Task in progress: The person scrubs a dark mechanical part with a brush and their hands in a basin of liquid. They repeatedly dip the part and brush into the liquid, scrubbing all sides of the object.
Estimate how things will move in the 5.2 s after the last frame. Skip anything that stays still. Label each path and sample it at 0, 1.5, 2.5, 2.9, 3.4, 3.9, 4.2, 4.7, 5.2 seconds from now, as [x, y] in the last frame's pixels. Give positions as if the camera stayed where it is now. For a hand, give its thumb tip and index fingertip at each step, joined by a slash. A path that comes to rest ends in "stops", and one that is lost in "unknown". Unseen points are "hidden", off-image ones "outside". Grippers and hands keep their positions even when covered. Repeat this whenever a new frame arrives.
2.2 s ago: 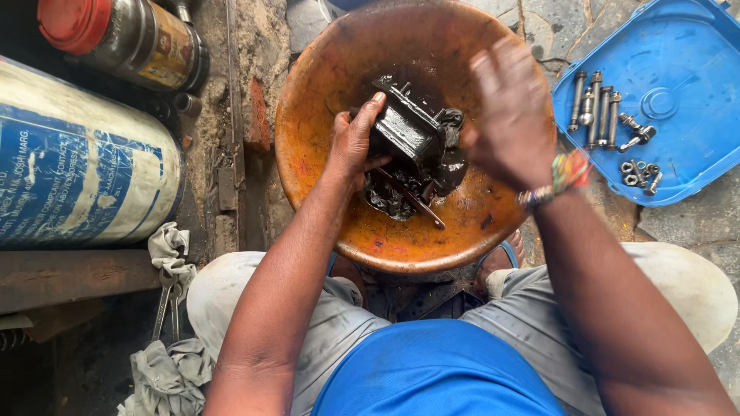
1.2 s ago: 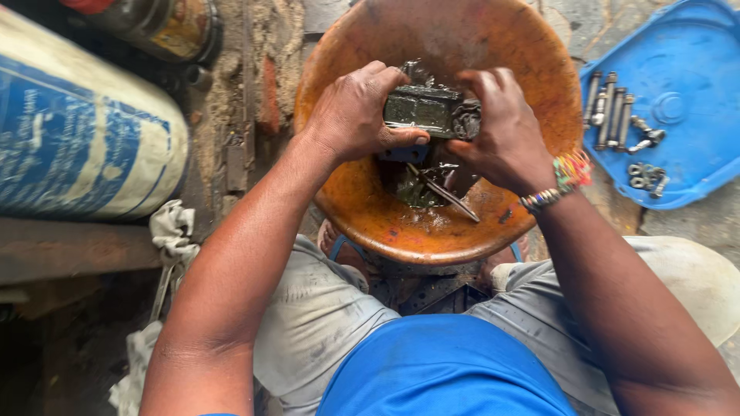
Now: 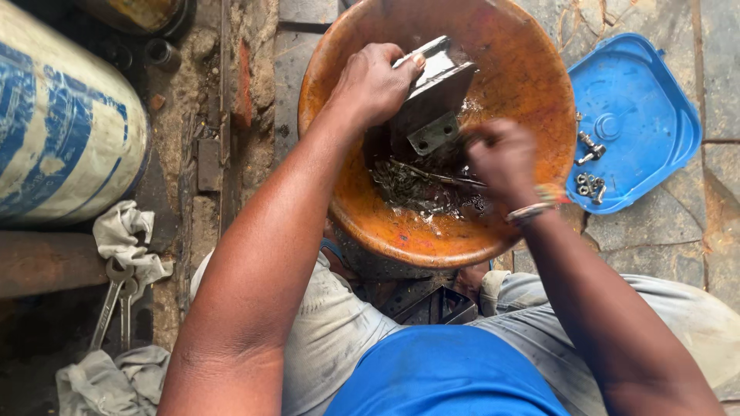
dark metal engine mount: [432, 98] [424, 79] [429, 87] [429, 87] [431, 81] [433, 75] stops
small dark soaked rag: [472, 141] [423, 133] hidden hidden [504, 103] [476, 97] [483, 92] [485, 100] [487, 109]
left hand: [426, 55]/[407, 65] [416, 39]/[407, 59] [414, 36]/[406, 52] [414, 36]/[407, 56] [417, 32]/[407, 49] [419, 26]/[411, 40] stops
right hand: [472, 137]/[469, 129] [432, 137]/[423, 123] [453, 164]/[439, 149] [465, 168]/[443, 154] [502, 119]/[491, 87] [481, 102]/[455, 96] [499, 93]/[473, 93] [466, 147]/[454, 136] [482, 128]/[470, 104]

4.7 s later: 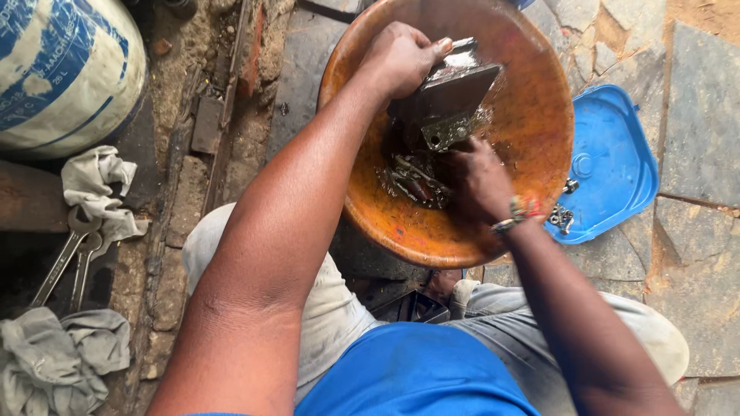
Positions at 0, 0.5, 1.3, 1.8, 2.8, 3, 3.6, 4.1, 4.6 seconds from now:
dark metal engine mount: [453, 95] [451, 91] [449, 85] [452, 90] [455, 94] [463, 93] [466, 90] [469, 93] [467, 97]
long thin-handled brush: [423, 177] [423, 177] [423, 177] [423, 177] [468, 130] [478, 131] [508, 124] [532, 119] [530, 132]
small dark soaked rag: [501, 123] [503, 131] [459, 126] [473, 165] stops
left hand: [451, 43]/[435, 57] [449, 44]/[435, 56] [451, 40]/[433, 55] [451, 41]/[433, 53] [457, 46]/[441, 63] [463, 52]/[447, 68] [471, 54]/[450, 69] stops
right hand: [459, 167]/[450, 154] [492, 148]/[486, 125] [460, 134]/[442, 122] [461, 175]/[459, 157] [495, 129]/[511, 143] [505, 119]/[505, 130] [492, 109]/[493, 126] [501, 138]/[513, 140] [489, 140]/[503, 145]

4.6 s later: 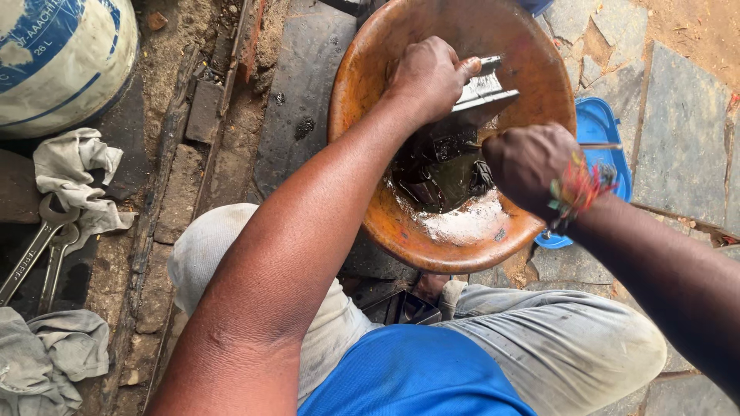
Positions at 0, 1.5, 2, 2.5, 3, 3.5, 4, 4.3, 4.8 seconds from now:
long thin-handled brush: [541, 146] [545, 156] [541, 151] [542, 151] [497, 157] [555, 150] [578, 149] [552, 143] [515, 149]
left hand: [478, 63]/[454, 75] [486, 69]/[462, 81] [485, 73]/[461, 74] [485, 73]/[457, 69] [482, 68]/[458, 78] [467, 62]/[447, 80] [462, 69]/[445, 84] [460, 69]/[441, 82] [463, 64]/[443, 81]
right hand: [492, 148]/[503, 154] [504, 148]/[511, 160] [495, 146]/[503, 155] [499, 156]/[505, 155] [491, 155]/[492, 157] [502, 148]/[506, 157] [532, 144]/[517, 136] [493, 161]/[479, 154] [464, 144]/[489, 168]

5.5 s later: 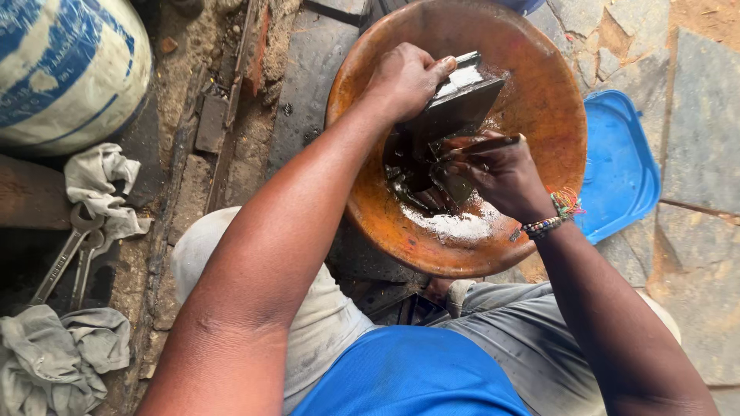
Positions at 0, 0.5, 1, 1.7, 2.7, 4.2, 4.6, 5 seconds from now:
long thin-handled brush: [480, 147] [465, 146] [473, 133] [476, 139] [474, 121] [477, 125] [475, 124] [471, 129]
left hand: [454, 63]/[440, 81] [449, 68]/[433, 86] [448, 65]/[431, 84] stops
right hand: [457, 169]/[453, 154] [443, 150]/[459, 157] [436, 152]/[453, 154] [451, 160]/[451, 153] [437, 149]/[456, 154] [437, 156]/[444, 148] [442, 157]/[440, 154] [446, 157]/[448, 150]

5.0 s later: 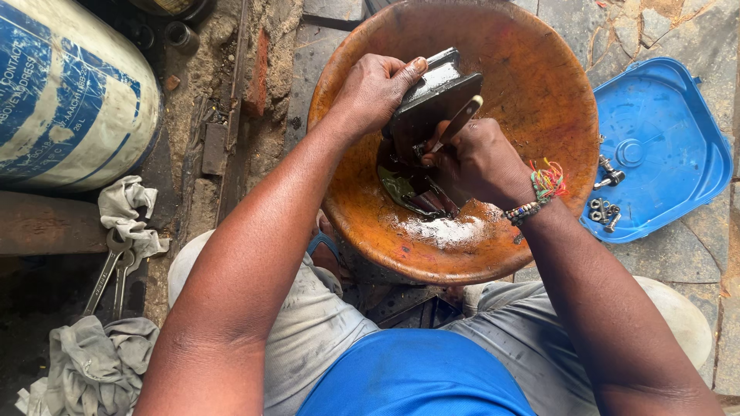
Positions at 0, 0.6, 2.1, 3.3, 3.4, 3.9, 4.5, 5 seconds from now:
dark metal engine mount: [434, 99] [434, 108] [537, 108] [471, 137] [467, 147] [460, 154] [456, 157] [444, 158]
long thin-handled brush: [454, 127] [526, 76] hidden [384, 123] stops
left hand: [423, 63]/[415, 86] [424, 65]/[415, 87] [560, 214]/[567, 138] [421, 79]/[439, 85] [428, 92]/[444, 95] [422, 99]/[439, 106] [437, 113]/[425, 101] [442, 127]/[411, 99]
right hand: [435, 158]/[435, 151] [464, 110]/[483, 119] [608, 87]/[534, 63] [497, 122]/[510, 87] [490, 115]/[499, 103] [513, 114]/[481, 103] [499, 121]/[473, 109] [481, 119]/[461, 109]

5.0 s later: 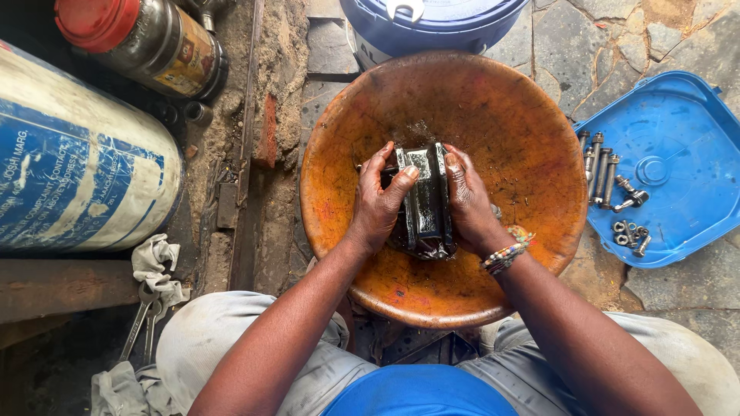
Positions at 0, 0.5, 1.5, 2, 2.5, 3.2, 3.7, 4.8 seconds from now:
dark metal engine mount: [422, 199] [424, 185] [424, 175] [427, 173] [427, 171] [425, 162] [422, 175] [433, 166]
small dark soaked rag: hidden [476, 213] [440, 147] [428, 115] [436, 118] [447, 148] [444, 153] [449, 171]
left hand: [413, 172]/[389, 145] [422, 176]/[388, 142] [437, 179]/[394, 132] [437, 183]/[393, 125] [436, 181]/[397, 126] [433, 182]/[396, 126] [431, 190]/[400, 131] [439, 193]/[412, 133]
right hand: [451, 161]/[438, 149] [468, 185]/[468, 176] [436, 144]/[434, 130] [424, 121]/[426, 116] [432, 122]/[431, 115] [437, 149]/[444, 145] [432, 154]/[435, 145] [440, 170]/[443, 163]

